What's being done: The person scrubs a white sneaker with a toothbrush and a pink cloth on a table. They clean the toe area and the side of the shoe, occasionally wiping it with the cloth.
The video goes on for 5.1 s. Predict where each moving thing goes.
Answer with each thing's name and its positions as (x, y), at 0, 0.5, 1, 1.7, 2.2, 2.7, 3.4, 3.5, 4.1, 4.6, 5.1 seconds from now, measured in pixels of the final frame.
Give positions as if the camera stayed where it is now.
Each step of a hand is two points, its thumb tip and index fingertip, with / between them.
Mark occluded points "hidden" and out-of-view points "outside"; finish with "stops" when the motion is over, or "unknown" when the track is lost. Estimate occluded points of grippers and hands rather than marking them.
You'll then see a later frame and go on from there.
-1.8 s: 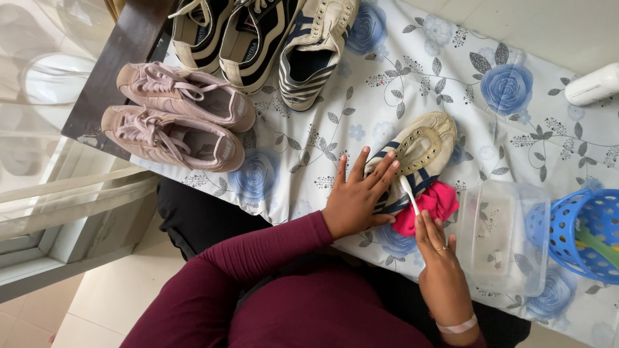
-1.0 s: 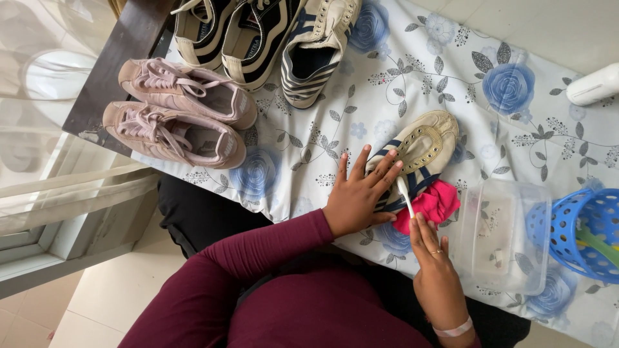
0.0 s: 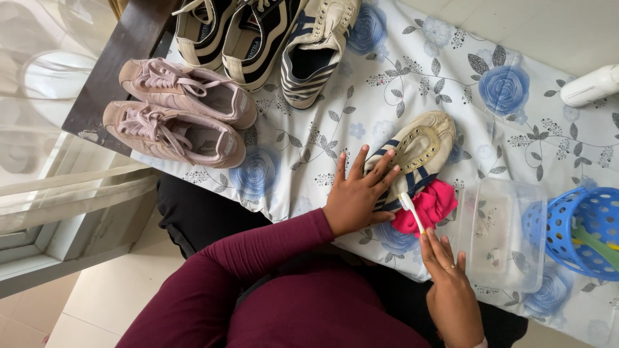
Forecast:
white and yellow toothbrush: (420, 227) (413, 229) (407, 217) (409, 220) (408, 224) (408, 223) (420, 217) (426, 211) (411, 205) (408, 204) (407, 200)
right hand: (448, 283)/(420, 237) (444, 282)/(415, 239) (431, 270)/(406, 225) (434, 275)/(408, 231) (430, 275)/(409, 233) (432, 280)/(408, 233) (440, 270)/(420, 226) (441, 267)/(426, 220) (429, 260)/(412, 213) (425, 256)/(408, 211) (422, 252)/(406, 207)

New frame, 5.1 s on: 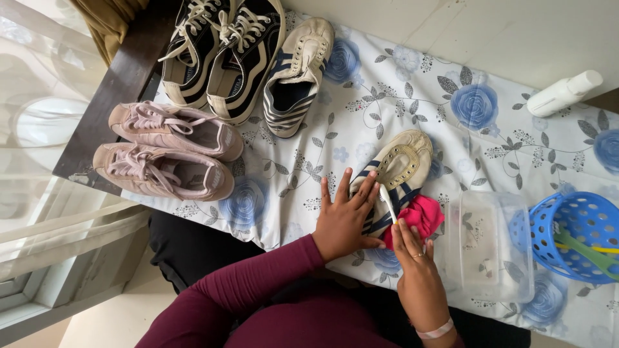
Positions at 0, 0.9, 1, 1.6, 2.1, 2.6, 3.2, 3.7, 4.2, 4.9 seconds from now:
white and yellow toothbrush: (395, 218) (473, 238) (498, 245) (469, 237) (464, 230) (464, 249) stops
right hand: (413, 270)/(392, 226) (476, 289)/(477, 251) (498, 290)/(501, 257) (460, 272)/(466, 243) (451, 264)/(464, 236) (401, 229)/(408, 205) (388, 218)/(380, 200) (417, 218)/(405, 199) (408, 246)/(385, 224) (402, 245)/(380, 224)

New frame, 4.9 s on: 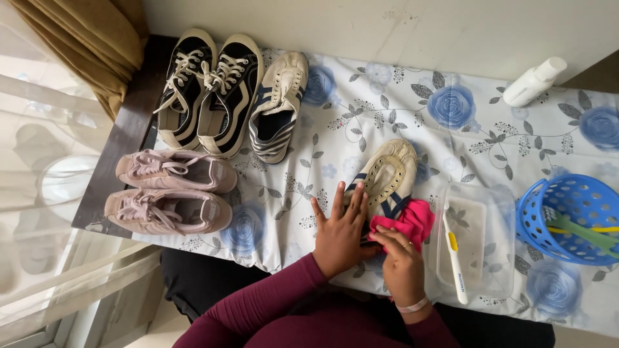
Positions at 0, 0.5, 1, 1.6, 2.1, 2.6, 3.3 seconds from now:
white and yellow toothbrush: (454, 248) (454, 248) (454, 248) (454, 248) (454, 243) (467, 248) (480, 232)
left hand: (383, 247)/(368, 193) (378, 247)/(368, 194) (381, 248)/(367, 193) (379, 243)/(377, 204) (407, 257)/(406, 210) (446, 287)/(451, 245) (443, 281)/(452, 245)
right hand: (397, 251)/(371, 233) (393, 246)/(373, 232) (401, 268)/(385, 244) (425, 269)/(432, 242) (454, 268)/(460, 246) (483, 282)/(473, 249) (486, 279)/(487, 241)

